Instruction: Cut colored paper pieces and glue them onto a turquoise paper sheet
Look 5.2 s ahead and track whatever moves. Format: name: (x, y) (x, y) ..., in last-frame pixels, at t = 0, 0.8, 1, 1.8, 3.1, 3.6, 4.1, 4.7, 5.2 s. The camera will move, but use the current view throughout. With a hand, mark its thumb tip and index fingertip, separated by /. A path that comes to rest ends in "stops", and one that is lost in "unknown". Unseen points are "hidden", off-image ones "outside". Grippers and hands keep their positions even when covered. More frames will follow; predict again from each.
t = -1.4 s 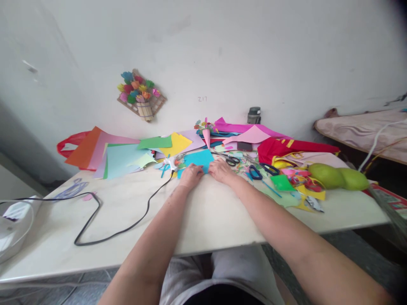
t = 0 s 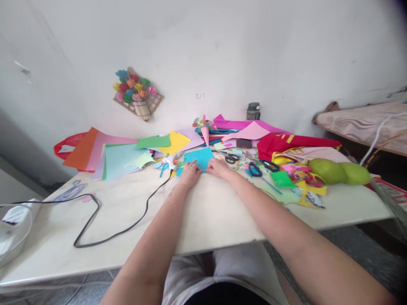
left hand: (201, 171)/(200, 172) (200, 170)/(197, 171) (201, 170)/(197, 166) (202, 170)/(200, 167) (209, 174)/(213, 175) (212, 176)/(214, 171) (220, 177)/(215, 173) (219, 178)/(216, 173) (193, 173)/(195, 168)
right hand: (206, 170)/(209, 171) (204, 169)/(208, 171) (205, 169)/(208, 170) (210, 170)/(213, 170) (216, 169)/(219, 168) (217, 169)/(221, 165) (217, 169)/(216, 159) (205, 157)/(203, 159) (204, 166)/(201, 166)

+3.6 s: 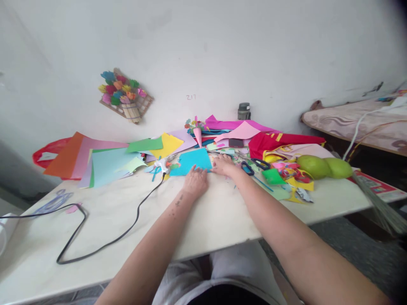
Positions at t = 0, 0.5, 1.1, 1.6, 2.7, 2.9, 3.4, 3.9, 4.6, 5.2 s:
left hand: (206, 178)/(207, 172) (214, 178)/(209, 174) (213, 179)/(209, 174) (186, 175)/(188, 171) (181, 176)/(181, 176) (181, 176)/(181, 176) stops
right hand: (210, 170)/(214, 166) (210, 170)/(209, 160) (197, 159)/(196, 161) (197, 168)/(195, 167) (190, 174)/(193, 174) stops

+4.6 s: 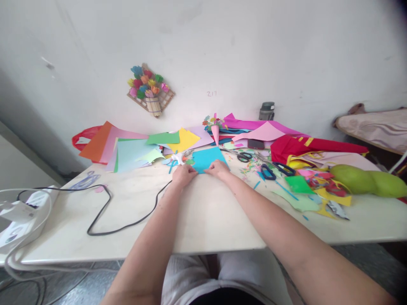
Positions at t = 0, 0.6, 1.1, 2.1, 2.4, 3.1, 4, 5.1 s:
left hand: (196, 172)/(194, 173) (196, 173)/(195, 173) (196, 172)/(194, 172) (209, 179)/(203, 172) (209, 179)/(204, 173) (185, 173)/(186, 171) (188, 173)/(188, 174) (187, 163)/(178, 165)
right hand: (203, 171)/(209, 173) (204, 171)/(209, 171) (202, 171)/(209, 171) (213, 169)/(216, 165) (216, 162)/(216, 162) (199, 172)/(196, 171) (194, 172)/(197, 174) (197, 169)/(200, 173)

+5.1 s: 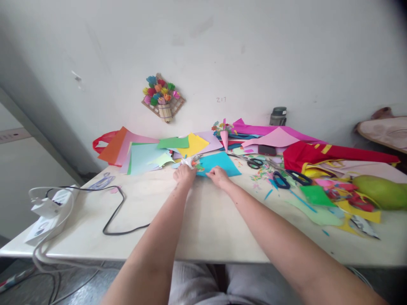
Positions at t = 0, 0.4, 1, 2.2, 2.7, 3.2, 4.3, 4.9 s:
white hot glue gun: (185, 164) (183, 163) (177, 158) (179, 165) stops
left hand: (197, 168)/(187, 169) (191, 165)/(184, 167) (190, 166)/(186, 165) (204, 181)/(201, 184) (202, 177)/(206, 175) (203, 179)/(209, 176) (208, 179)/(209, 176) (212, 179)/(207, 168)
right hand: (206, 174)/(209, 178) (208, 172)/(211, 177) (209, 175)/(213, 180) (210, 179)/(211, 180) (208, 181)/(210, 180) (208, 181)/(210, 180) (213, 180)/(212, 179) (218, 175)/(214, 173)

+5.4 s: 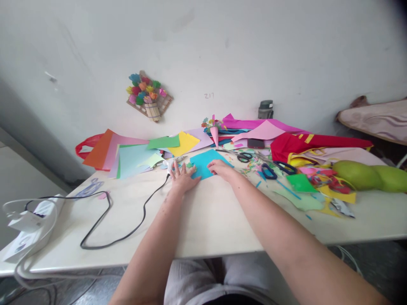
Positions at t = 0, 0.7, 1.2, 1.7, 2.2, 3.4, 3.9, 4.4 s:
left hand: (201, 177)/(194, 167) (219, 184)/(214, 174) (208, 179)/(210, 174) (218, 182)/(214, 173) (219, 183)/(214, 173) (217, 183)/(197, 172) (211, 175)/(212, 172) (209, 175)/(213, 173)
right hand: (211, 169)/(208, 168) (218, 164)/(214, 162) (219, 169)/(215, 168) (220, 171)/(215, 170) (230, 172)/(224, 172) (219, 172)/(221, 165) (220, 173)/(219, 165) (221, 172)/(222, 175)

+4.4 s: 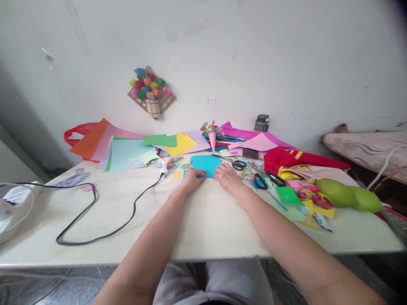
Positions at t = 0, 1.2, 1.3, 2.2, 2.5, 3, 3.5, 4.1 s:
left hand: (204, 178)/(207, 177) (205, 176)/(208, 176) (205, 175)/(208, 176) (203, 175)/(202, 176) (203, 174)/(202, 175) (203, 174)/(199, 175) (203, 174)/(199, 175) (205, 175)/(202, 167)

